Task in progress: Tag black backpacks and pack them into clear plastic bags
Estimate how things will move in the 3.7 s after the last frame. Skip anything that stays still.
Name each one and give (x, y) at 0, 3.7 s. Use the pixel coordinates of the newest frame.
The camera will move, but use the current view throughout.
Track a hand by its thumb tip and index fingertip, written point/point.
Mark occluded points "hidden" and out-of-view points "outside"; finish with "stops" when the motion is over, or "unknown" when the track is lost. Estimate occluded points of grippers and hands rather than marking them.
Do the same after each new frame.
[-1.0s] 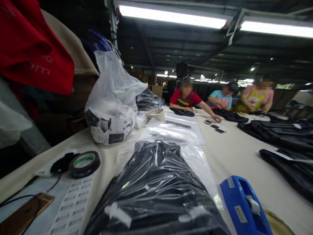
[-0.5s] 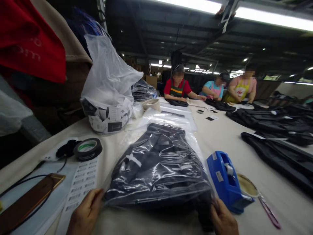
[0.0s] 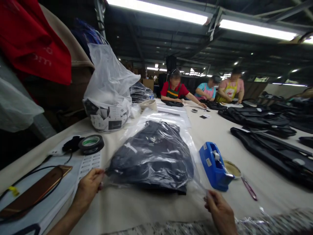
clear plastic bag: (153, 159) (148, 165)
left hand: (105, 172)/(103, 172) (149, 185)/(155, 176)
right hand: (204, 192)/(204, 192) (166, 203)/(157, 196)

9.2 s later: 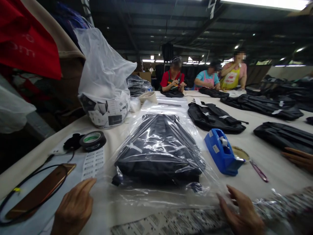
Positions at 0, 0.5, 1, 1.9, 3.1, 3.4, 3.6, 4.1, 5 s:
clear plastic bag: (159, 158) (158, 161) (158, 161) (158, 156) (157, 155) (158, 155) (158, 154) (158, 152) (158, 151)
right hand: (223, 197)/(227, 186) (234, 201)/(236, 192) (222, 217)/(224, 202) (192, 198)/(181, 187) (185, 187)/(188, 192) (186, 183)/(191, 190) (188, 180)/(192, 186) (190, 176)/(192, 182) (190, 180)/(192, 183)

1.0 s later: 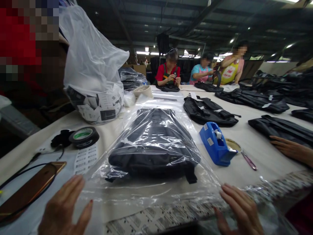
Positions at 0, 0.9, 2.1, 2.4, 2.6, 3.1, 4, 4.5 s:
clear plastic bag: (154, 155) (154, 151) (153, 149) (154, 149) (154, 148) (154, 146) stops
right hand: (216, 206)/(219, 192) (188, 190)/(178, 180) (181, 179)/(184, 184) (182, 175)/(187, 182) (184, 173)/(188, 178) (186, 168)/(188, 174) (186, 172)/(188, 175) (196, 174)/(199, 180)

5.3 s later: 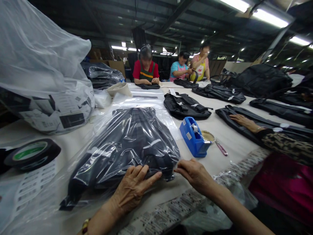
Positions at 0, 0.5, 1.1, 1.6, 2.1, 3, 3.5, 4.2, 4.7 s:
black backpack: (128, 149) (128, 149) (124, 151) (125, 150) (125, 151) (126, 149) (124, 150) (123, 152) (114, 157)
clear plastic bag: (127, 151) (127, 152) (124, 154) (126, 153) (125, 154) (123, 153) (121, 154) (121, 156) (109, 161)
left hand: (144, 179)/(160, 173) (142, 181)/(161, 173) (138, 182)/(161, 173) (139, 181)/(161, 173) (140, 182)/(160, 173) (148, 182)/(160, 174) (150, 183)/(160, 174) (151, 183)/(159, 175) (148, 187)/(160, 176)
right hand: (175, 169)/(180, 173) (178, 168)/(183, 172) (212, 141)/(211, 143) (200, 132)/(201, 137) (208, 152)/(206, 157) (166, 170)/(167, 174) (166, 173)/(166, 169) (165, 173)/(165, 161) (166, 172)/(166, 166)

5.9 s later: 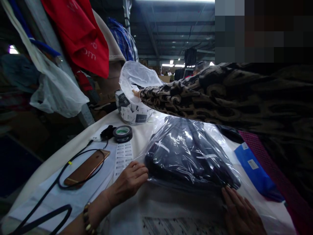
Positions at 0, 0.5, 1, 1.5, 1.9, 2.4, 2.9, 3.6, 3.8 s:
black backpack: (190, 155) (194, 159) (189, 164) (191, 165) (193, 166) (191, 163) (192, 162) (185, 159) (180, 158)
clear plastic bag: (190, 158) (193, 163) (189, 169) (191, 170) (193, 170) (192, 167) (192, 166) (185, 162) (180, 160)
left hand: (146, 176)/(148, 179) (148, 165)/(150, 170) (153, 162)/(155, 165) (156, 170)/(155, 175) (155, 172)/(158, 174) (157, 171)/(156, 177) (153, 172)/(151, 181) (150, 162)/(148, 167) (147, 161)/(145, 163)
right hand: (228, 207)/(225, 191) (234, 200)/(230, 182) (237, 197)/(231, 179) (240, 199)/(234, 183) (243, 203)/(236, 184) (243, 204)/(236, 185) (237, 199)/(234, 180) (223, 194)/(220, 177) (216, 191)/(213, 176)

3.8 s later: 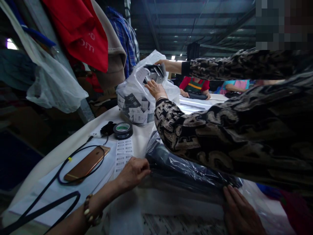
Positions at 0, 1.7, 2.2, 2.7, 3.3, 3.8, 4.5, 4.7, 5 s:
black backpack: (186, 167) hidden (193, 151) (187, 152) (179, 151) stops
clear plastic bag: (186, 170) hidden (195, 150) (188, 152) (179, 149) stops
right hand: (227, 208)/(225, 192) (290, 164)/(287, 170) unknown

